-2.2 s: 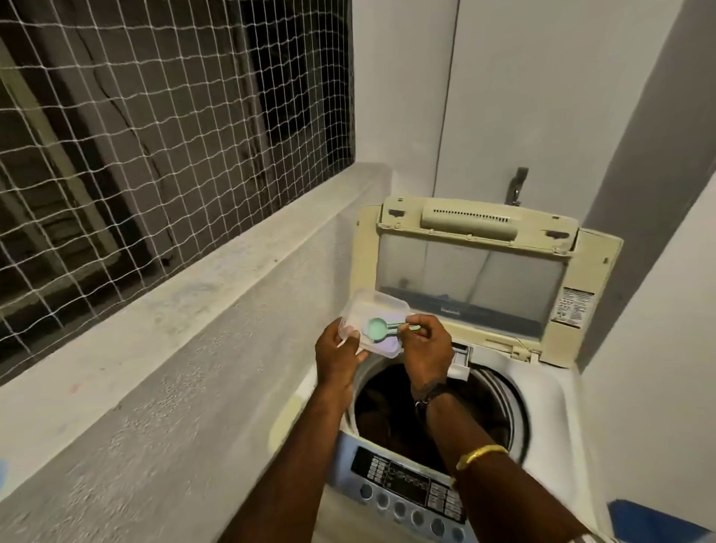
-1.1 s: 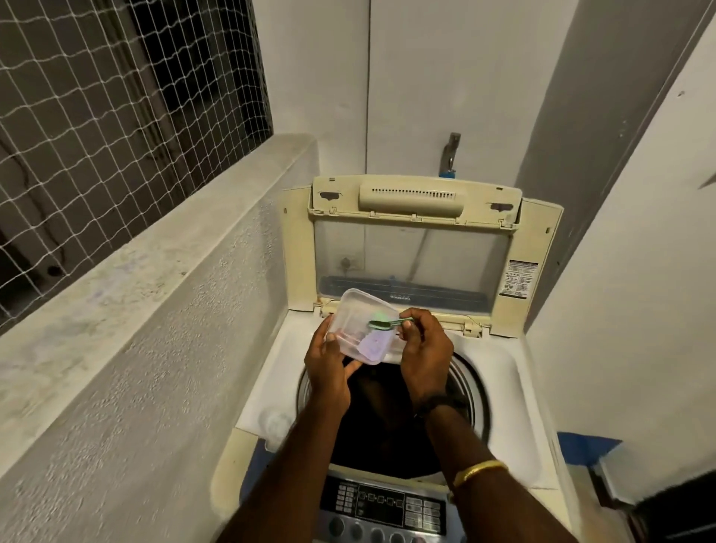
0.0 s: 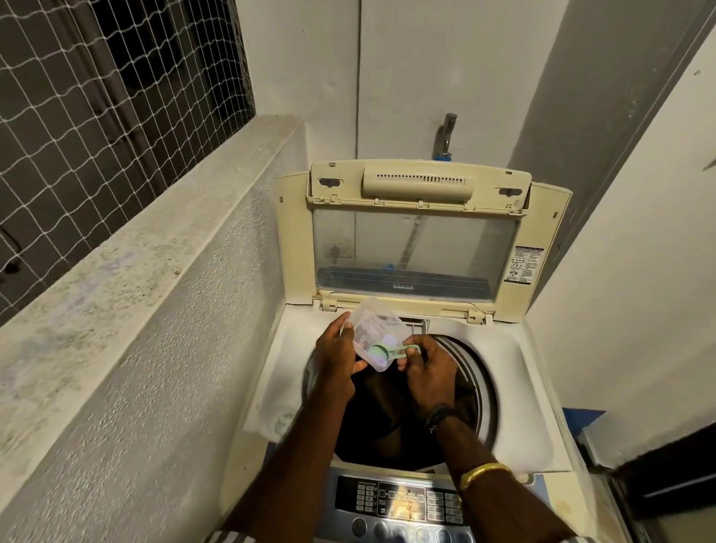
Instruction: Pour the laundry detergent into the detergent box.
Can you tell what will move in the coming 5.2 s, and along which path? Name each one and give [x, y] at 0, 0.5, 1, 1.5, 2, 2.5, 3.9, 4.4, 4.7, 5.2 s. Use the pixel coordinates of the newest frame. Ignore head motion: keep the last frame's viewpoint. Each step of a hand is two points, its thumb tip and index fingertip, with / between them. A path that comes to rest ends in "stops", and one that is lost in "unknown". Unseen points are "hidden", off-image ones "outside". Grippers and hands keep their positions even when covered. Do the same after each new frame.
clear plastic detergent container: [378, 334] [371, 332] [357, 334] [356, 335] [357, 337] [362, 333] [366, 327] [358, 332] stops
mint green plastic scoop: [387, 352] [389, 342] [411, 311] [414, 325] [412, 322] [399, 316] [384, 336] [413, 316] stops
left hand: [349, 322]/[348, 315] [343, 328]/[342, 319] [329, 331]/[329, 326] [329, 331]/[328, 328] [330, 331]/[330, 327] [336, 327]/[334, 320] [341, 324]/[336, 317] [335, 328]/[332, 322] stops
right hand: [414, 350]/[404, 346] [417, 346]/[412, 341] [437, 321]/[433, 316] [435, 331]/[431, 329] [432, 331]/[428, 327] [424, 322]/[418, 317] [409, 340]/[401, 335] [434, 323]/[428, 315] [428, 333]/[419, 324] [433, 319]/[428, 309]

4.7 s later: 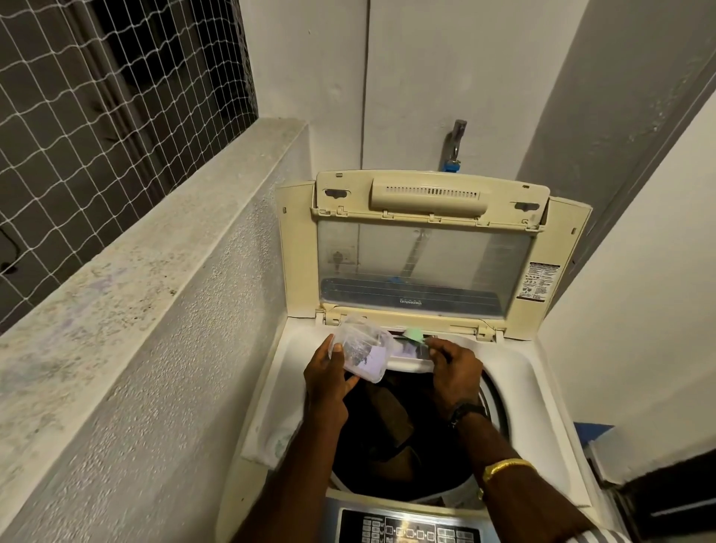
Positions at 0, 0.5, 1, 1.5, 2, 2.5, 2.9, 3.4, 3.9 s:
clear plastic detergent container: [362, 349] [366, 350] [379, 353] [375, 346] [376, 341] [366, 347] stops
mint green plastic scoop: [418, 337] [419, 332] [399, 354] [385, 365] [388, 361] [413, 337] [418, 335] [414, 329] [420, 328]
left hand: [339, 346]/[334, 338] [339, 347]/[335, 336] [353, 341]/[351, 329] [353, 334]/[348, 325] [351, 339]/[345, 327] [339, 345]/[336, 335] stops
right hand: [437, 352]/[427, 342] [443, 338]/[438, 327] [411, 352]/[405, 347] [407, 357]/[394, 355] [415, 365]/[403, 360] [436, 344]/[431, 337] [441, 342]/[430, 333] [434, 339]/[426, 330] [441, 338]/[438, 331]

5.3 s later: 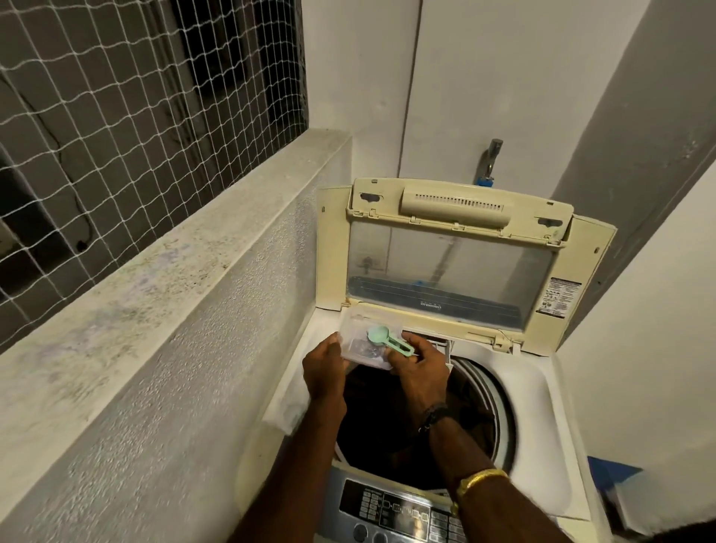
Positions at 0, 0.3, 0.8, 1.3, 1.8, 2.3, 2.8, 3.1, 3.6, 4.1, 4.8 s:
clear plastic detergent container: [367, 339] [353, 335] [304, 318] [234, 295] [122, 308] [42, 353] [29, 367] [28, 368] [26, 370] [48, 363] [48, 363]
mint green plastic scoop: [388, 339] [377, 331] [332, 316] [263, 289] [154, 294] [69, 328] [50, 343] [47, 343] [45, 347] [65, 334] [65, 334]
left hand: [337, 334]/[344, 337] [323, 338]/[331, 337] [270, 333]/[261, 324] [194, 320]/[171, 312] [76, 339]/[22, 331] outside outside [2, 398]/outside outside [12, 348]/outside [220, 282]/[220, 281]
right hand: [386, 351]/[400, 335] [380, 338]/[388, 322] [336, 315]/[349, 298] [279, 288]/[290, 268] [189, 289]/[199, 265] [118, 312]/[128, 284] [105, 323]/[116, 291] [104, 319]/[117, 289] [103, 318]/[119, 286] [143, 282]/[159, 256] [277, 257]/[284, 244]

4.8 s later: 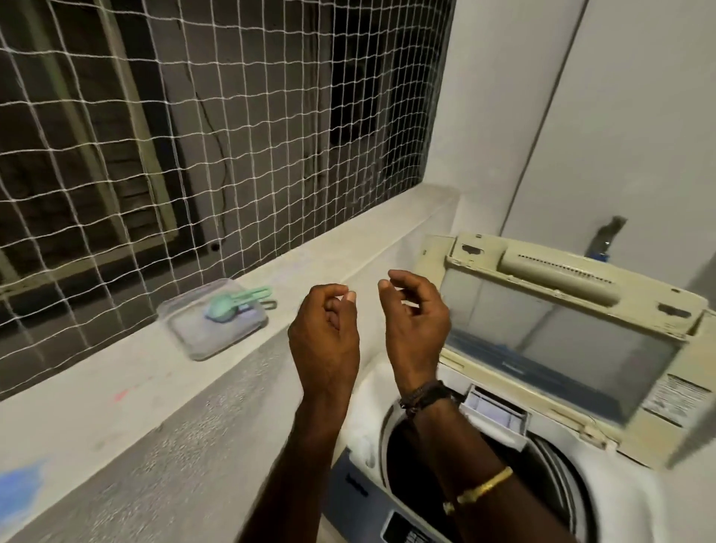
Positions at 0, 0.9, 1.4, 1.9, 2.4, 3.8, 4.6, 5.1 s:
left hand: [345, 289]/[344, 289] [463, 311]/[461, 309] [504, 344]/[501, 342] [470, 385]/[471, 382] [468, 403]/[468, 411] [472, 409]/[472, 414] [473, 400]/[477, 407] [478, 394]/[481, 399]
right hand: [390, 281]/[397, 272] [502, 319]/[508, 317] [542, 366]/[549, 363] [537, 413]/[538, 411] [516, 434]/[512, 435] [521, 435]/[520, 437] [525, 419]/[526, 424] [524, 420]/[524, 429]

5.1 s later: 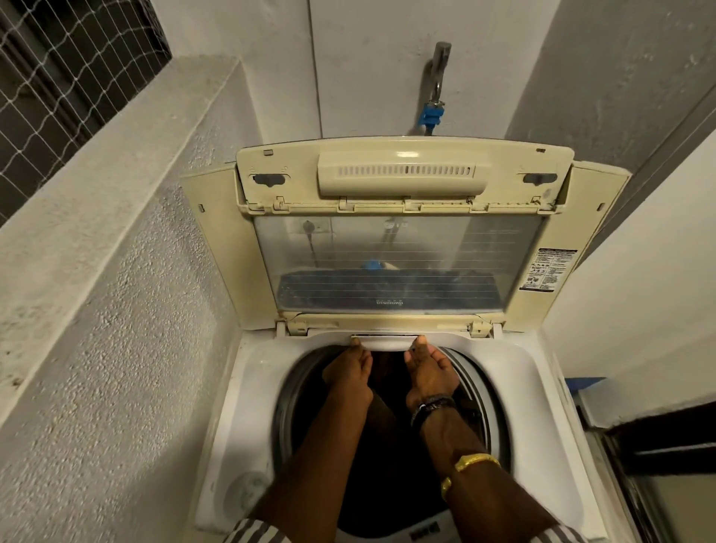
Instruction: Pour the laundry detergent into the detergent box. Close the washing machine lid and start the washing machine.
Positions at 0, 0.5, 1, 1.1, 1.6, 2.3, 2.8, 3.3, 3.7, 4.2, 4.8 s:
washing machine lid with window: [398, 240] [398, 240] [398, 240] [398, 240] [398, 240] [398, 240] [398, 240] [398, 240] [394, 241] [395, 244] [399, 261]
left hand: [364, 345]/[369, 348] [363, 335]/[372, 346] [362, 350]/[368, 352] [371, 353]/[377, 353] [370, 365]/[366, 364] [383, 337]/[363, 302] [400, 249]/[356, 187] [380, 182]/[325, 110] [366, 178]/[324, 131] [371, 196]/[321, 143] [373, 234]/[313, 177]
right hand: [417, 341]/[418, 346] [415, 340]/[416, 347] [421, 344]/[416, 347] [422, 349]/[416, 350] [405, 372]/[408, 367] [395, 338]/[404, 307] [423, 228]/[444, 190] [426, 161]/[447, 121] [434, 171]/[445, 145] [443, 186]/[456, 152] [445, 231]/[471, 184]

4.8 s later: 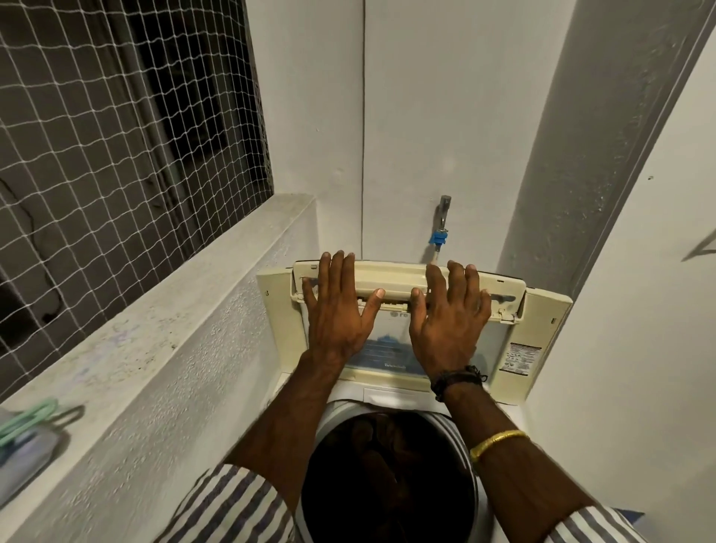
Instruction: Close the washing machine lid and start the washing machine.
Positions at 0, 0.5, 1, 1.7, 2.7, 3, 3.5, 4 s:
washing machine lid with window: [403, 328] [398, 331] [399, 349] [399, 369] [394, 413] [394, 425] [393, 438] [393, 439]
left hand: [378, 290]/[349, 258] [374, 307]/[344, 275] [370, 344]/[337, 306] [389, 354]/[376, 363] [381, 498]/[363, 502] [372, 536]/[359, 531] outside outside
right hand: [420, 293]/[437, 269] [414, 311]/[436, 286] [410, 345]/[439, 318] [408, 399]/[425, 357] [387, 497]/[387, 493] [383, 535]/[384, 523] outside outside

